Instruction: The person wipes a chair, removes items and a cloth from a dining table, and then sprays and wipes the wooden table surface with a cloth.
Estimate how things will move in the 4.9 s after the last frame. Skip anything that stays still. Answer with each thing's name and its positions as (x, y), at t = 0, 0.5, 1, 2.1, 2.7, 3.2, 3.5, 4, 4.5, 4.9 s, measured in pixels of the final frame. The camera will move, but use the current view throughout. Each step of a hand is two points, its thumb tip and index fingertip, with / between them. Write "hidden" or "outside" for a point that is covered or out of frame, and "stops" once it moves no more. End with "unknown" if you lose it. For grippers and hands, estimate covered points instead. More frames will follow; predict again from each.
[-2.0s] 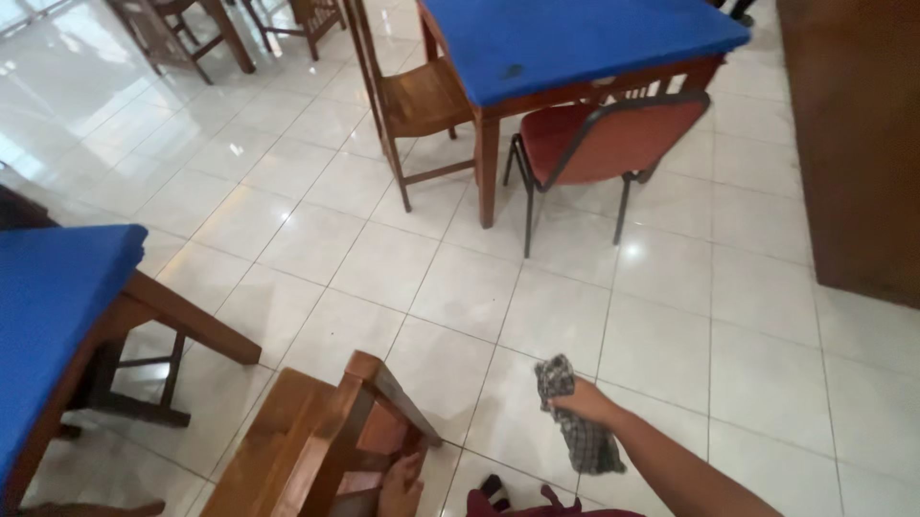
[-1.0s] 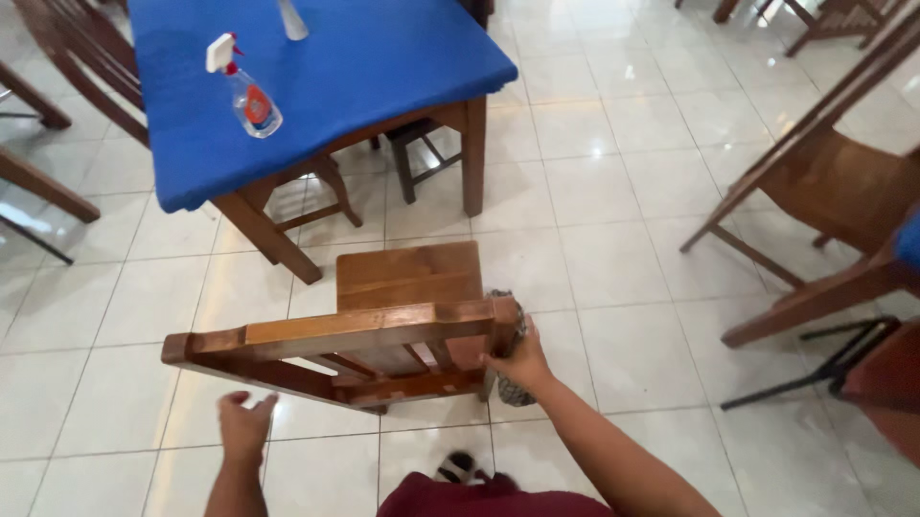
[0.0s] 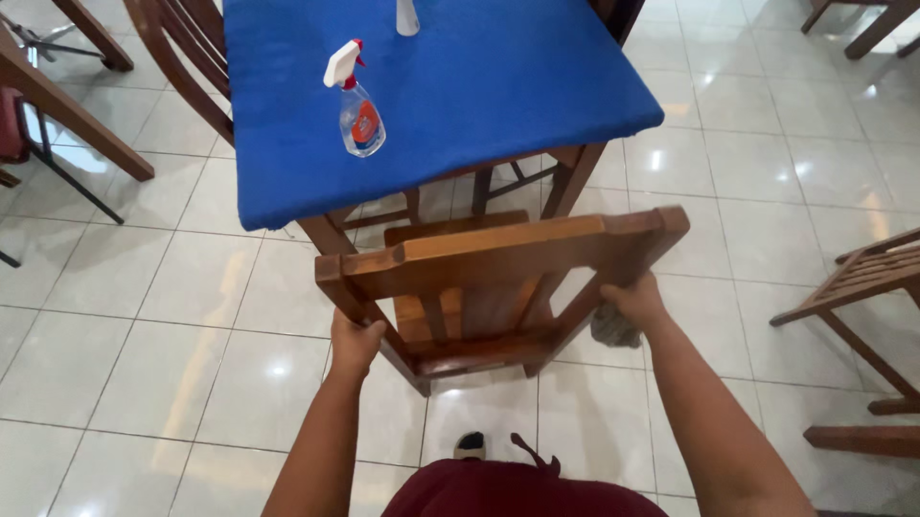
checkered cloth: (615, 325) (596, 262) (584, 270) (439, 182) (544, 119) (469, 168) (444, 167) (528, 177) (530, 201) (526, 158)
wooden chair: (482, 294) (476, 250) (482, 255) (454, 234) stops
left hand: (382, 325)/(371, 306) (393, 285)/(378, 262) (400, 278)/(387, 249) (391, 193)/(369, 164) (383, 182)/(365, 160) (392, 188)/(368, 167) (391, 190)/(365, 161) (429, 221)/(407, 194) (457, 220)/(444, 212) (451, 181)/(451, 200)
right hand: (605, 290)/(611, 268) (588, 231)/(594, 209) (576, 227)/(589, 203) (378, 205)/(400, 155) (538, 93)/(545, 103) (430, 167)/(436, 145) (410, 185)/(397, 150) (505, 187)/(517, 159) (530, 197)/(541, 188) (524, 163)/(535, 142)

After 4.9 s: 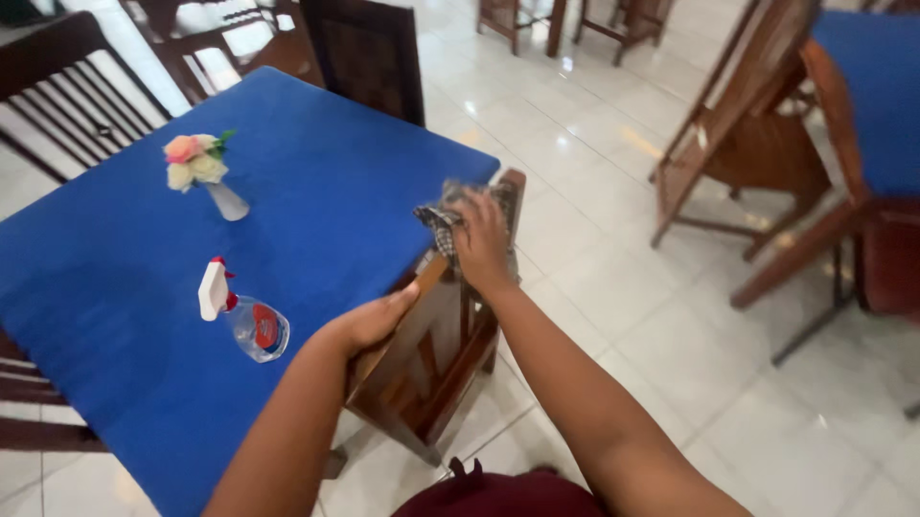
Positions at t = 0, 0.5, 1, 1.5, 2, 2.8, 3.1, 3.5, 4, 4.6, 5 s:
checkered cloth: (457, 223) (409, 359) (416, 338) (417, 330) (384, 293) (411, 248) (380, 267) (452, 191) (480, 236) (473, 208) (465, 264)
left hand: (415, 286)/(417, 301) (382, 288)/(385, 290) (397, 275)/(399, 255) (385, 292)/(388, 274) (398, 319)/(394, 271) (347, 287)/(354, 262) (359, 305)/(360, 291) (391, 299)/(383, 279) (382, 285)/(381, 273) (375, 273)/(370, 259) (384, 274)/(371, 251)
right hand: (458, 228)/(454, 206) (420, 358)/(418, 341) (400, 382)/(408, 340) (398, 377)/(410, 330) (400, 346)/(402, 293) (416, 299)/(411, 249) (395, 296)/(363, 268) (470, 235)/(449, 204) (486, 227)/(511, 199) (485, 197)/(500, 171) (475, 237)/(480, 227)

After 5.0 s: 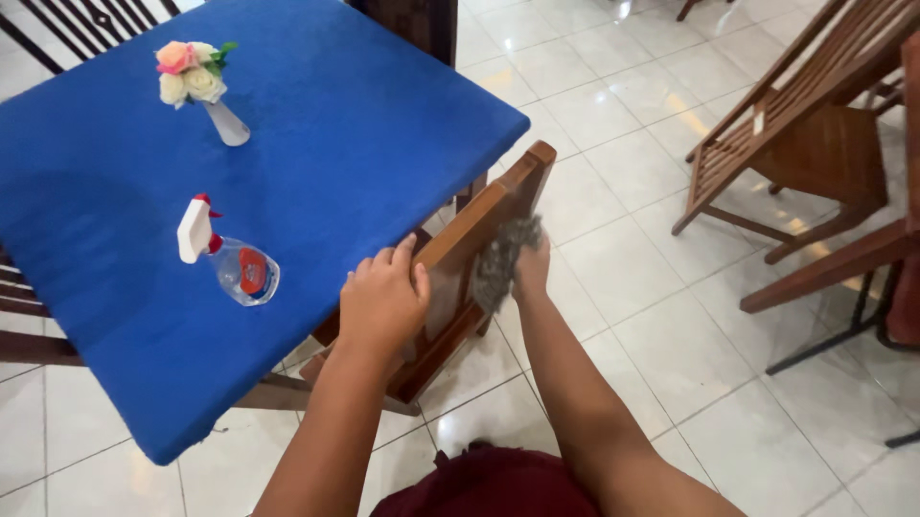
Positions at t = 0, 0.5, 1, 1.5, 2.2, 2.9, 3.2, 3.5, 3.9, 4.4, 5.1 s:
checkered cloth: (505, 258) (482, 298) (455, 344) (422, 360) (437, 312) (438, 374) (506, 273) (459, 373) (471, 259) (457, 341) (439, 436)
left hand: (418, 267)/(409, 236) (452, 311)/(466, 269) (413, 427)/(416, 421) (385, 417)/(378, 363) (402, 425)/(371, 369) (402, 422)/(350, 382) (428, 490)/(404, 462) (418, 467)/(417, 420) (411, 458)/(408, 403) (405, 481)/(403, 431) (346, 512)/(356, 463)
right hand: (523, 234)/(530, 222) (463, 299)/(473, 277) (453, 355)/(470, 320) (404, 390)/(428, 350) (426, 342)/(437, 306) (466, 332)/(447, 331) (489, 307)/(503, 281) (468, 338)/(467, 329) (432, 281)/(433, 266) (403, 311)/(409, 296) (444, 413)/(428, 408)

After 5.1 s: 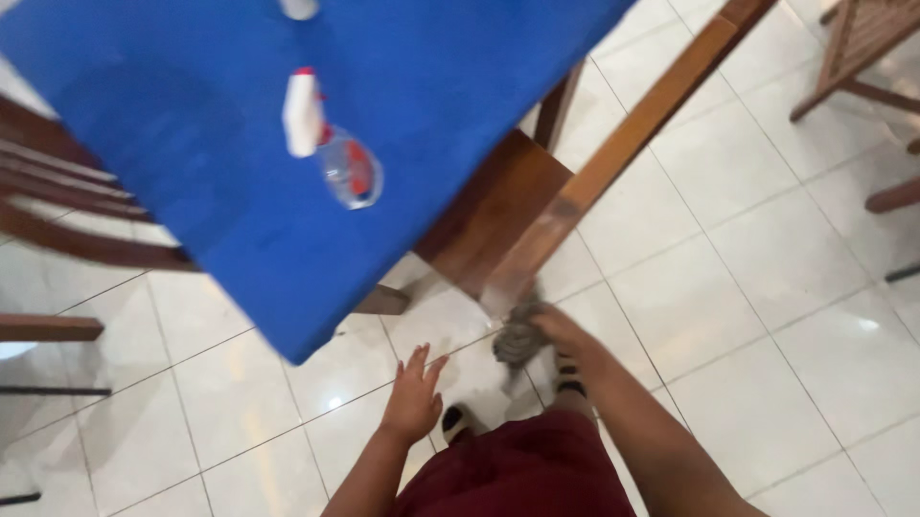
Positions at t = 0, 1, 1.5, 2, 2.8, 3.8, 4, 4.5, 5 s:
checkered cloth: (519, 340) (423, 285) (437, 270) (421, 332) (452, 489) outside (343, 504) (210, 428) (117, 352)
clear spray bottle with white trigger: (339, 155) (339, 155) (584, 182) (554, 405) outside outside outside (360, 483) (300, 316)
left hand: (434, 398)/(443, 357) (435, 282)/(432, 270) (450, 284)/(434, 262) (422, 332)/(435, 312) (470, 512)/(505, 504) outside/(433, 511) (376, 465)/(390, 431) (211, 402)/(219, 379) (157, 355)/(154, 338)
right hand: (525, 319)/(509, 313) (523, 197)/(540, 148) (569, 172)/(649, 126) (549, 397)/(567, 362) outside outside outside (380, 463)/(383, 425) (306, 308)/(296, 279)

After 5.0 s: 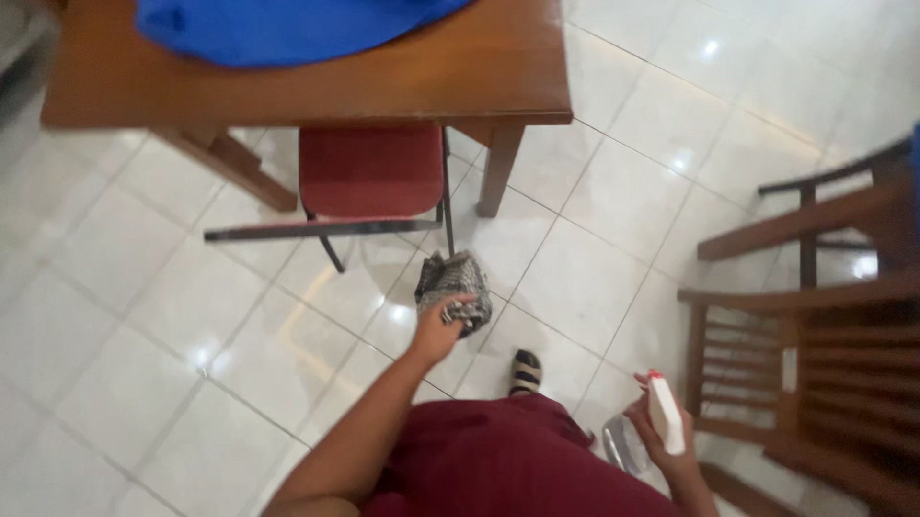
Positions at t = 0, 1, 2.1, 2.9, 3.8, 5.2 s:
checkered cloth: (453, 292) (91, 397) outside outside stops
clear spray bottle with white trigger: (641, 428) (328, 89) outside outside stops
left hand: (465, 313)/(473, 296) (81, 438)/(80, 433) outside outside outside outside
right hand: (629, 409)/(639, 376) (314, 55)/outside outside outside outside outside

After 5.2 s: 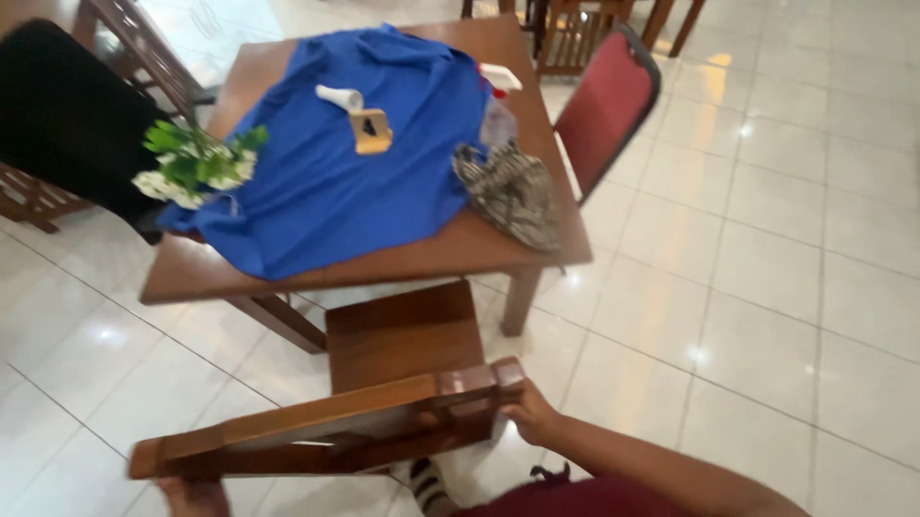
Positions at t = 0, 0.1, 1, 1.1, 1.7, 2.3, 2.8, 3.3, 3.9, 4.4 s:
wooden chair: (381, 402) (377, 419) (372, 440) (366, 439) (382, 465) (405, 455) (405, 455) (392, 454) (365, 463) (369, 482)
left hand: (151, 475)/(167, 436) (128, 507)/(144, 452) (313, 454)/(280, 454) (306, 464)/(275, 466) (330, 512)/(293, 508) (568, 404)/(559, 381) (388, 453)/(334, 442) (355, 484)/(331, 468) (347, 494)/(318, 470) (333, 494)/(322, 486)
right hand: (513, 409)/(496, 369) (509, 432)/(485, 390) (474, 451)/(474, 398) (470, 453)/(478, 395) (553, 487)/(528, 435) (709, 381)/(699, 366) (619, 362)/(599, 348) outside/(475, 457) outside/(443, 493) outside/(436, 513)

